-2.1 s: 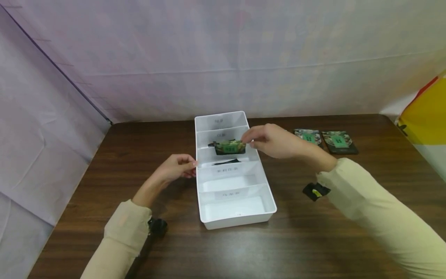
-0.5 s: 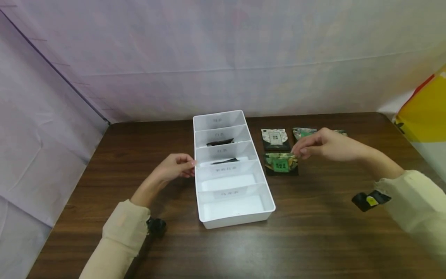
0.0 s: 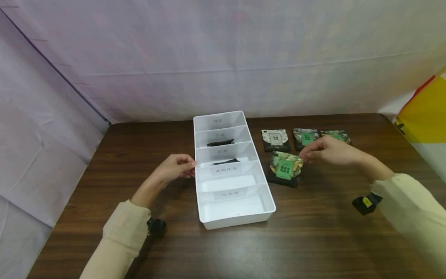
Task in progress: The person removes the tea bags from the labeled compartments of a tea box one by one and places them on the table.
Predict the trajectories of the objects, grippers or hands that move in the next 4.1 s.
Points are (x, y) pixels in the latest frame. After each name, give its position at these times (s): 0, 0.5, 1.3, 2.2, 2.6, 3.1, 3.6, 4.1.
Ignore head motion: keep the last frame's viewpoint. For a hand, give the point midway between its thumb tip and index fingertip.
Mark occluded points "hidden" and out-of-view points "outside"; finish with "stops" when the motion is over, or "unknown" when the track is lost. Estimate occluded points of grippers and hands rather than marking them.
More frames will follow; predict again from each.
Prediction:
right hand: (306, 155) (303, 154) (294, 163) (292, 170) (293, 169) (293, 168) (294, 164) (290, 136)

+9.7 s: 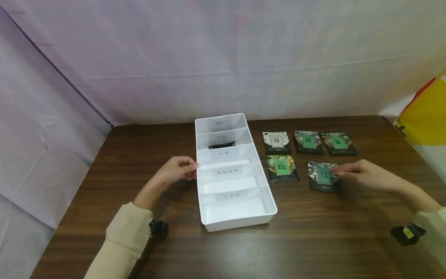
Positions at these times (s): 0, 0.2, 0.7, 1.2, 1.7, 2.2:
teal and black tea bag: (323, 176) (320, 174) (315, 169) stops
right hand: (338, 171) (336, 177) (331, 175) (332, 159) (309, 138) (275, 128)

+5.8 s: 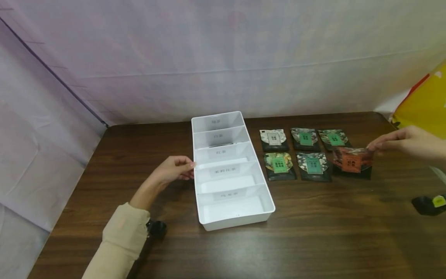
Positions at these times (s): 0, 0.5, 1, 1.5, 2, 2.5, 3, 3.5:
right hand: (373, 144) (375, 152) (369, 152) (359, 167) (357, 168) (358, 153) (336, 132) (302, 121)

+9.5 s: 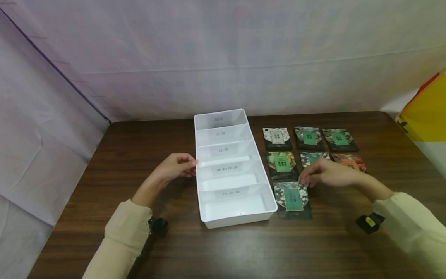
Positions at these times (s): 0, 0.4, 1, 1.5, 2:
right hand: (306, 180) (307, 182) (308, 171) (304, 154) (290, 139)

